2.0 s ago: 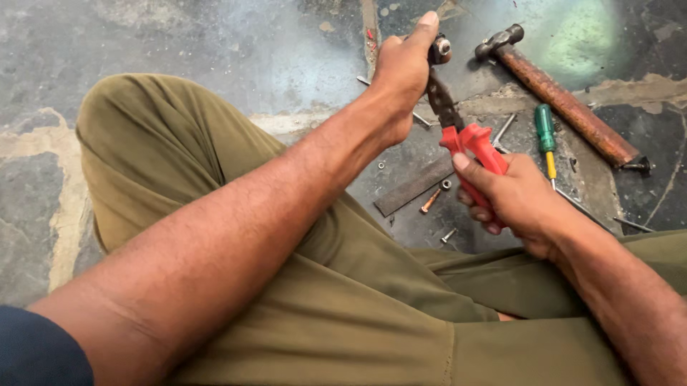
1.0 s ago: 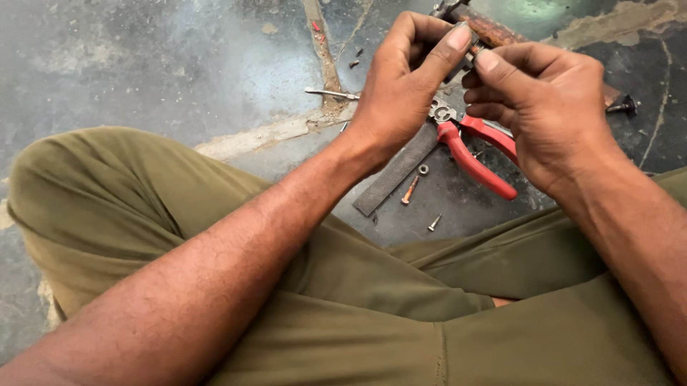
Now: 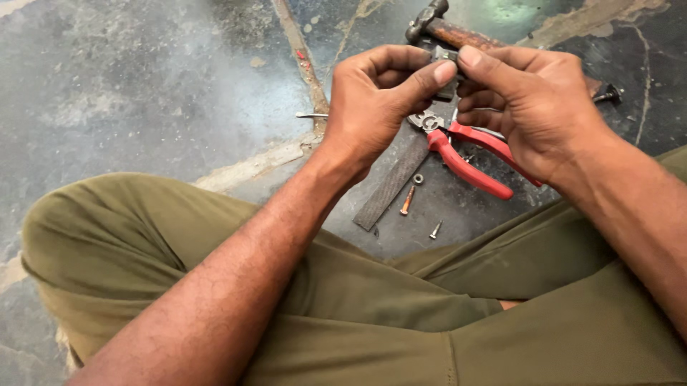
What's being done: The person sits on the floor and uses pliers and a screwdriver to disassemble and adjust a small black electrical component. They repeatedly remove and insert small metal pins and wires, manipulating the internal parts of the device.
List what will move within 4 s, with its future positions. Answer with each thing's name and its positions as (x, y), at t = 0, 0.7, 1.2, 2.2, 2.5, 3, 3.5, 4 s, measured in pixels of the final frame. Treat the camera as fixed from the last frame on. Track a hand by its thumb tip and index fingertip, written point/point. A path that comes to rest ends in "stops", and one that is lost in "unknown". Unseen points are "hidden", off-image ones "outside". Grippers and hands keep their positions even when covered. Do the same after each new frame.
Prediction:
red-handled pliers: (452, 137) (452, 137) (452, 137) (452, 137) (452, 137) (450, 138) (437, 91) (450, 72)
small black electrical component: (447, 73) (432, 73) (434, 88) (444, 96) (423, 69) (362, 58) (356, 61) (354, 54)
left hand: (445, 69)/(434, 62) (418, 50)/(430, 64) (419, 56)/(451, 75) (428, 69)/(458, 88) (402, 41)/(439, 54) (341, 34)/(372, 45) (342, 36)/(367, 57) (335, 31)/(365, 43)
right hand: (475, 58)/(468, 72) (466, 62)/(457, 67) (466, 65)/(440, 51) (473, 73)/(452, 75) (472, 61)/(451, 74) (462, 175)/(476, 138) (455, 130)/(441, 48) (465, 105)/(458, 27)

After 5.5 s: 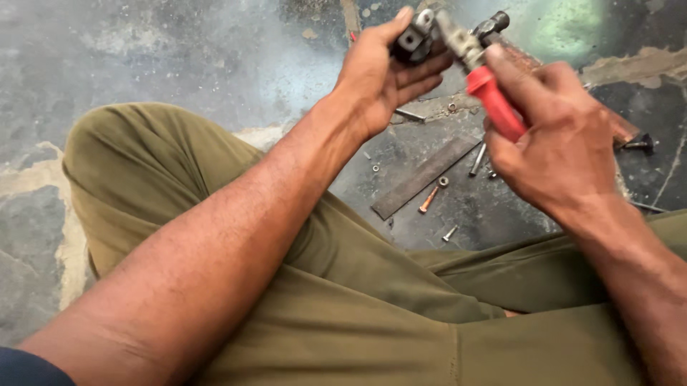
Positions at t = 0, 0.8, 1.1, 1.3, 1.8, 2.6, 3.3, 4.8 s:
red-handled pliers: (488, 88) (485, 103) (484, 104) (484, 104) (479, 104) (531, 67) (503, 73) (487, 87)
small black electrical component: (414, 40) (410, 14) (422, 16) (430, 15) (421, 15) (421, 47) (424, 46) (424, 61)
left hand: (406, 12)/(433, 33) outside/(434, 14) (441, 3)/(447, 16) (449, 12)/(445, 16) (437, 8)/(431, 3) (418, 17)/(431, 44) (426, 11)/(443, 37) (432, 3)/(431, 56)
right hand: (504, 122)/(500, 55) (479, 136)/(473, 127) (485, 118)/(466, 120) (490, 118)/(462, 121) (482, 123)/(462, 128) (497, 96)/(536, 96) (491, 115)/(512, 97) (501, 126)/(502, 108)

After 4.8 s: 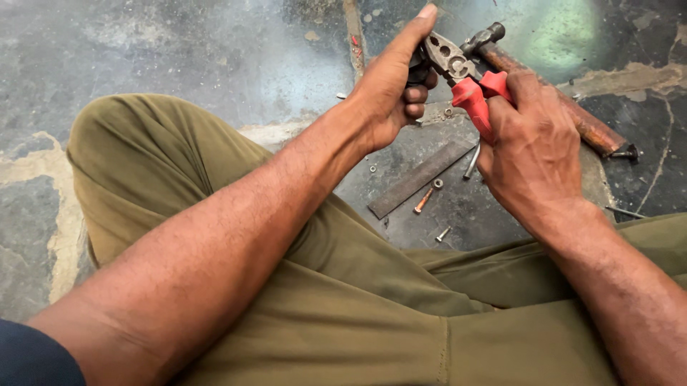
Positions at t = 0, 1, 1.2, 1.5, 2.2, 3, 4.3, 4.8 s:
red-handled pliers: (480, 92) (497, 82) (499, 112) (488, 130) (487, 129) (475, 161) stops
green-handled screwdriver: (528, 101) (528, 101) (528, 101) (528, 101) (528, 101) (535, 124) (581, 42) (583, 34)
small black electrical component: (419, 66) (421, 68) (427, 82) (424, 80) (414, 132) (410, 136) (438, 93) (444, 92)
left hand: (426, 11)/(425, 61) (438, 34)/(435, 55) (442, 56)/(439, 74) (439, 47)/(427, 80) (426, 112)/(413, 113) (399, 100)/(406, 91) (425, 69)/(446, 84) (447, 90)/(461, 77)
right hand: (493, 130)/(494, 112) (473, 110)/(471, 128) (485, 115)/(479, 127) (476, 134)/(467, 144) (484, 158)/(514, 122) (511, 143)/(554, 121) (562, 63)/(619, 23) (577, 75)/(657, 19)

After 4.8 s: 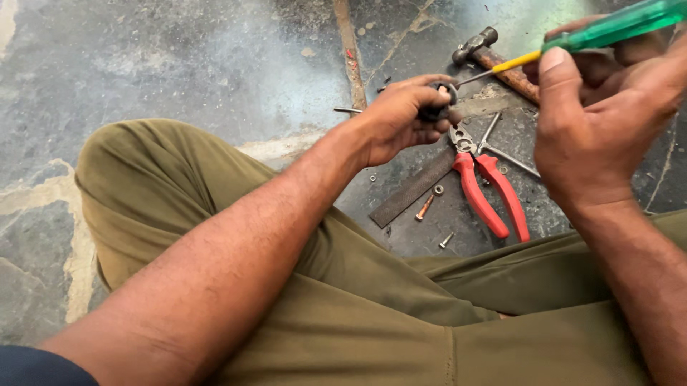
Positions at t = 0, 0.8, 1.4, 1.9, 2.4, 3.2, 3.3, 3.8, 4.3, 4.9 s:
green-handled screwdriver: (558, 46) (564, 76) (547, 81) (541, 81) (543, 85) (533, 88) (531, 89) (535, 101) (539, 110) (517, 129)
small black electrical component: (439, 100) (450, 75) (478, 80) (477, 84) (479, 80) (472, 83) (470, 86) (484, 92) (492, 91) (500, 75)
left hand: (442, 97)/(455, 85) (450, 85)/(442, 52) (469, 96)/(477, 60) (469, 97)/(482, 64) (473, 97)/(484, 59) (475, 99)/(479, 53) (478, 105)/(477, 57) (480, 110)/(490, 57) (487, 99)/(507, 68) (502, 114)/(487, 75)
right hand: (562, 80)/(632, 27) (607, 65)/(620, 31) (498, 76)/(500, 64) (495, 77)/(495, 65) (500, 80)/(495, 69) (504, 77)/(495, 64) (502, 80)/(493, 69) (518, 67)/(508, 75) (526, 71)/(520, 84) (523, 80)/(499, 88)

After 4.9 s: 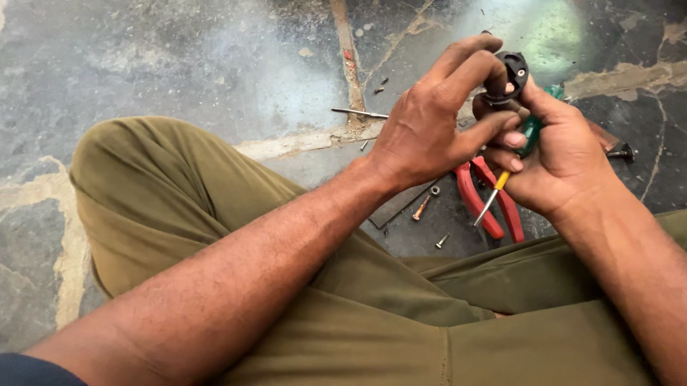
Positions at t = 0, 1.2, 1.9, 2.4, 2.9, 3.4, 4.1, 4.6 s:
green-handled screwdriver: (528, 137) (542, 91) (526, 97) (548, 81) (539, 85) (548, 83) (516, 99) (514, 106)
small black electrical component: (508, 76) (473, 88) (466, 92) (467, 93) (469, 91) (469, 97) (456, 106) (458, 105)
left hand: (509, 117)/(495, 77) (468, 68)/(462, 77) (468, 68)/(459, 85) (467, 67)/(460, 82) (469, 68)/(461, 83) (473, 70)/(462, 87) (462, 78)/(451, 94) (462, 79)/(451, 94)
right hand: (531, 82)/(505, 90) (489, 84)/(500, 73) (482, 87)/(499, 75) (488, 88)/(500, 64) (487, 86)/(496, 74) (487, 93)/(491, 88) (473, 106)/(489, 84) (475, 111)/(491, 81)

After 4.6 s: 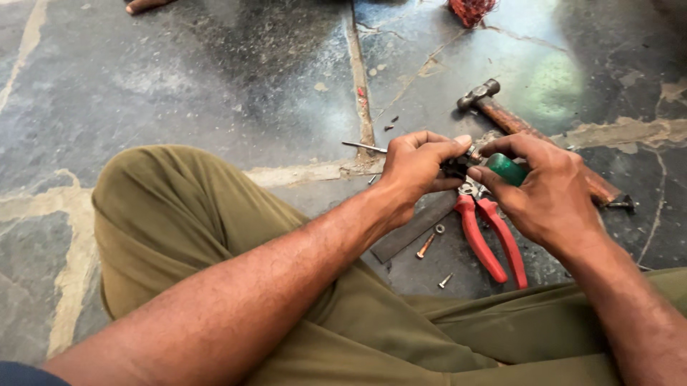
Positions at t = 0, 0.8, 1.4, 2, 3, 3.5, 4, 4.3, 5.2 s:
green-handled screwdriver: (510, 172) (517, 166) (505, 163) (517, 167) (522, 160) (535, 155) stops
left hand: (465, 140)/(454, 151) (473, 142)/(463, 152) (467, 139)/(455, 151) (469, 138)/(459, 148) (470, 134)/(464, 144) (470, 130)/(463, 142) (471, 133)/(462, 144) (472, 133)/(464, 145) (477, 130)/(463, 144)
right hand: (474, 172)/(491, 146) (480, 158)/(494, 149) (479, 151)/(500, 158) (482, 161)/(494, 144) (485, 151)/(497, 143) (490, 146)/(492, 143) (481, 157)/(490, 151) (481, 157)/(489, 157) (481, 156)/(489, 150)

